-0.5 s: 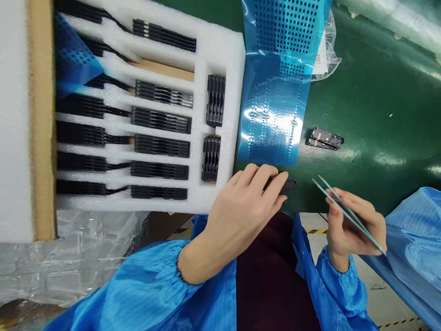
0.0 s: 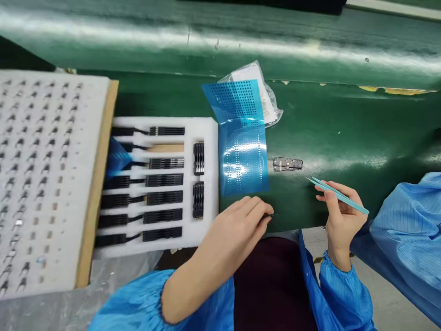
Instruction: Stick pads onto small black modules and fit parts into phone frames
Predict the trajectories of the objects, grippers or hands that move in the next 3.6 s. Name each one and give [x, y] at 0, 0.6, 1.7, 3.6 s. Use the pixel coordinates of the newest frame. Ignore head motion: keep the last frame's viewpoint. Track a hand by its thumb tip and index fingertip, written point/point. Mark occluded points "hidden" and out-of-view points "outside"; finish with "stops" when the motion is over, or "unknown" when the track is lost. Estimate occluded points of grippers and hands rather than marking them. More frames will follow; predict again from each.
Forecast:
small black module: [275, 186] [290, 162] hidden hidden
left hand: [264, 209]/[270, 216] [291, 156]/[292, 160] [288, 170]/[294, 163] [170, 163]/[186, 149]

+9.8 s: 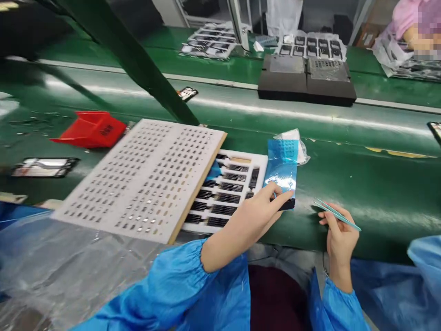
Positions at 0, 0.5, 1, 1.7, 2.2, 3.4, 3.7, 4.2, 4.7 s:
light blue tweezers: [338, 215] [350, 216] [351, 218] [352, 220] [353, 219] [356, 222] [361, 221] [321, 246] [317, 268]
stack of small black modules: [283, 202] [304, 211] [305, 233] [304, 226] [300, 228] stops
blue film sheet of pads: [282, 167] [282, 167] [282, 167] [282, 167] [282, 167] [283, 186] [261, 198] [270, 259] [269, 256]
left hand: [277, 205]/[291, 194] [312, 201]/[311, 212] [303, 239]/[306, 235] [309, 236]/[311, 221] [289, 165]/[293, 150] [281, 171]/[283, 170] [254, 183]/[259, 177] [274, 248]/[277, 248] [271, 246]/[276, 248]
right hand: [325, 209]/[327, 205] [339, 209]/[340, 207] [340, 212]/[341, 209] [368, 204]/[369, 204] outside/[440, 197] outside [387, 215]/[383, 203] [308, 249]/[308, 239] [296, 264]/[294, 252]

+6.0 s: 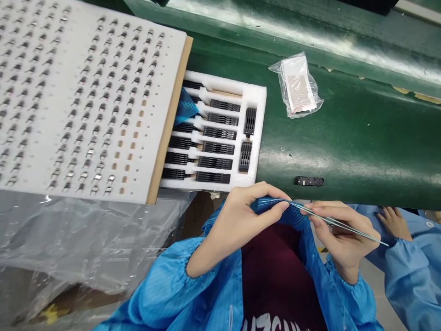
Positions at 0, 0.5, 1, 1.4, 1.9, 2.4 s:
light blue tweezers: [340, 224] [356, 199] [350, 195] [349, 195] [346, 197] [334, 182]
blue film sheet of pads: [281, 210] [287, 206] [296, 206] [293, 212] [293, 212] [289, 217]
left hand: [285, 202]/[290, 206] [288, 197]/[294, 200] [303, 182]/[297, 187] [301, 183]/[302, 179] [301, 183]/[301, 179] [293, 186]/[294, 182]
right hand: [309, 217]/[313, 211] [336, 195]/[340, 193] [333, 189]/[335, 188] [332, 189]/[333, 188] [328, 193]/[332, 189] [325, 182]/[318, 177]

